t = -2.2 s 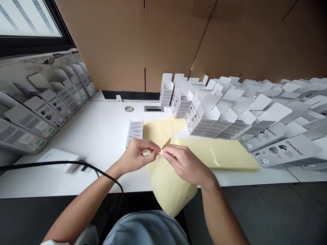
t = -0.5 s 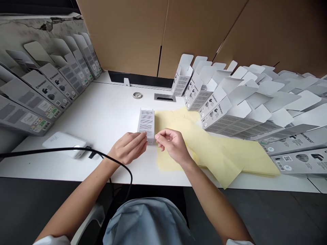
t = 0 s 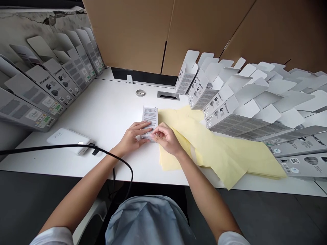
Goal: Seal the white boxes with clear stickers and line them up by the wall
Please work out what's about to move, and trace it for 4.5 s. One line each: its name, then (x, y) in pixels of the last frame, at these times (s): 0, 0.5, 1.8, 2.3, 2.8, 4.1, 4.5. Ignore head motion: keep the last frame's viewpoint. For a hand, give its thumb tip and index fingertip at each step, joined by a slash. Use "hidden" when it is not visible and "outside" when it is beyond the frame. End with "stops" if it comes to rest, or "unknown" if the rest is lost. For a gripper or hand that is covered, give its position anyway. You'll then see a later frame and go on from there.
left hand: (151, 140)/(153, 129) (152, 140)/(153, 128) (151, 141)/(154, 129) (151, 140)/(153, 129) (151, 140)/(153, 128) (148, 131)/(141, 115) (151, 122)/(149, 122)
right hand: (150, 135)/(153, 138) (148, 136)/(154, 138) (153, 136)/(156, 137) (148, 136)/(153, 134) (149, 135)/(154, 129) (154, 128)/(156, 125) (158, 133)/(154, 126)

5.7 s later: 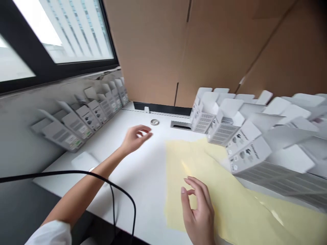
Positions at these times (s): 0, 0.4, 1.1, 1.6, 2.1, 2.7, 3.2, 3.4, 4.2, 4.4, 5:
white printed carton box: (60, 136) (53, 139) (25, 144) (151, 160) (160, 163) stops
yellow sticker backing sheet: (240, 208) (240, 208) (240, 208) (240, 208) (225, 215) (208, 231) (215, 239) outside outside outside outside
left hand: (151, 133)/(150, 131) (59, 142)/(38, 136) (35, 140)/(7, 142) (149, 140)/(144, 139) (168, 143)/(163, 145) (202, 206)/(194, 175) outside/(223, 233) outside outside outside outside
right hand: (185, 189)/(184, 180) (181, 191)/(182, 184) (183, 190)/(182, 184) (229, 187)/(224, 180) (211, 170)/(214, 168) (232, 217)/(231, 219) outside outside outside outside outside

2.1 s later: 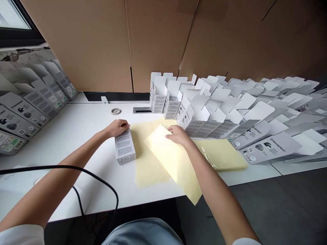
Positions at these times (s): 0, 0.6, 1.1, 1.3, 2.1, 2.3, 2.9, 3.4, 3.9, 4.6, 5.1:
yellow sticker backing sheet: (176, 162) (159, 170) (164, 172) (171, 195) (179, 199) (177, 198) (173, 195) (174, 195) (184, 162) (185, 151) (185, 151)
clear round sticker: hidden hidden hidden hidden hidden hidden hidden hidden (146, 151) (132, 160) (131, 163)
left hand: (130, 126)/(126, 129) (152, 155)/(149, 141) (161, 172)/(163, 163) (167, 179)/(171, 174) (168, 179)/(176, 178) (166, 179)/(175, 179) (166, 178)/(175, 177) (167, 179)/(172, 177) (145, 152)/(145, 155) (125, 163)/(129, 164) (126, 169)/(127, 164)
right hand: (166, 137)/(168, 135) (169, 153)/(170, 156) (168, 169)/(168, 171) (169, 178)/(173, 182) (174, 178)/(186, 186) (173, 178)/(183, 188) (172, 178)/(179, 188) (172, 178)/(181, 188) (174, 145)/(175, 143) (140, 154)/(140, 165) (132, 162)/(136, 168)

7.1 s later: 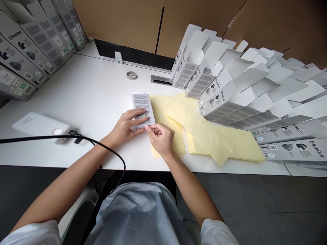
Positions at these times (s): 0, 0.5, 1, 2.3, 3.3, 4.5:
white printed carton box: (144, 111) (143, 111) (143, 110) (143, 112) (145, 110) (191, 73)
left hand: (147, 130)/(150, 119) (147, 131)/(150, 119) (146, 129)/(150, 118) (146, 129)/(149, 116) (147, 130)/(150, 115) (188, 86)/(185, 74)
right hand: (146, 126)/(150, 133) (147, 123)/(154, 120) (143, 125)/(144, 119) (140, 122)/(147, 112) (149, 119)/(145, 118) (174, 140)/(169, 138)

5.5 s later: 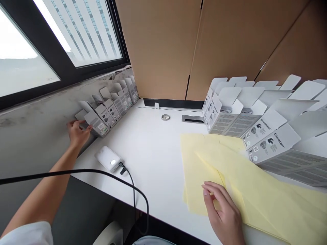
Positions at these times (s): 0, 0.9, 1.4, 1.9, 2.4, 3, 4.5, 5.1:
white printed carton box: (95, 123) (151, 145) (180, 164) (182, 165) stops
yellow sticker backing sheet: (261, 197) (261, 197) (251, 180) (269, 211) (261, 218) (239, 230) outside outside
left hand: (92, 127)/(85, 123) (138, 133)/(134, 132) (182, 144)/(177, 143) (195, 140)/(189, 138) (232, 190)/(214, 154) (234, 218)/(238, 209) (245, 244)/outside (235, 224)/(243, 235)
right hand: (206, 191)/(201, 188) (259, 197)/(248, 193) (231, 161)/(235, 156) (261, 172)/(255, 171) (318, 238)/(303, 231) (252, 230)/(240, 206) outside (251, 239)/(259, 242)

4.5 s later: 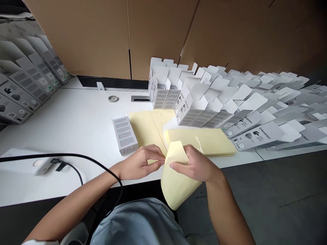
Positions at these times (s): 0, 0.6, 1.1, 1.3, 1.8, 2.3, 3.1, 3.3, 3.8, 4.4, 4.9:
yellow sticker backing sheet: (178, 177) (173, 172) (172, 170) (170, 170) (156, 159) (165, 164) (166, 160) (176, 154) (184, 138) (189, 142) (189, 142)
clear round sticker: hidden hidden hidden hidden hidden hidden (149, 144) (142, 137) (134, 138) (132, 142) (133, 147)
left hand: (164, 164)/(170, 168) (160, 157)/(164, 161) (158, 152)/(161, 156) (158, 153)/(161, 156) (152, 152)/(160, 144) (157, 160)/(160, 161) (147, 143)/(148, 147) (140, 136)/(140, 141) (134, 137)/(135, 140) (124, 148)/(132, 147) (130, 151)/(132, 141)
right hand: (172, 164)/(177, 166) (167, 160)/(170, 159) (164, 155)/(170, 154) (164, 154)/(171, 153) (158, 148)/(156, 142) (159, 162)/(157, 163) (163, 151)/(161, 144) (174, 138)/(173, 128) (167, 118)/(166, 113) (133, 139)/(135, 146) (137, 144)/(135, 148)

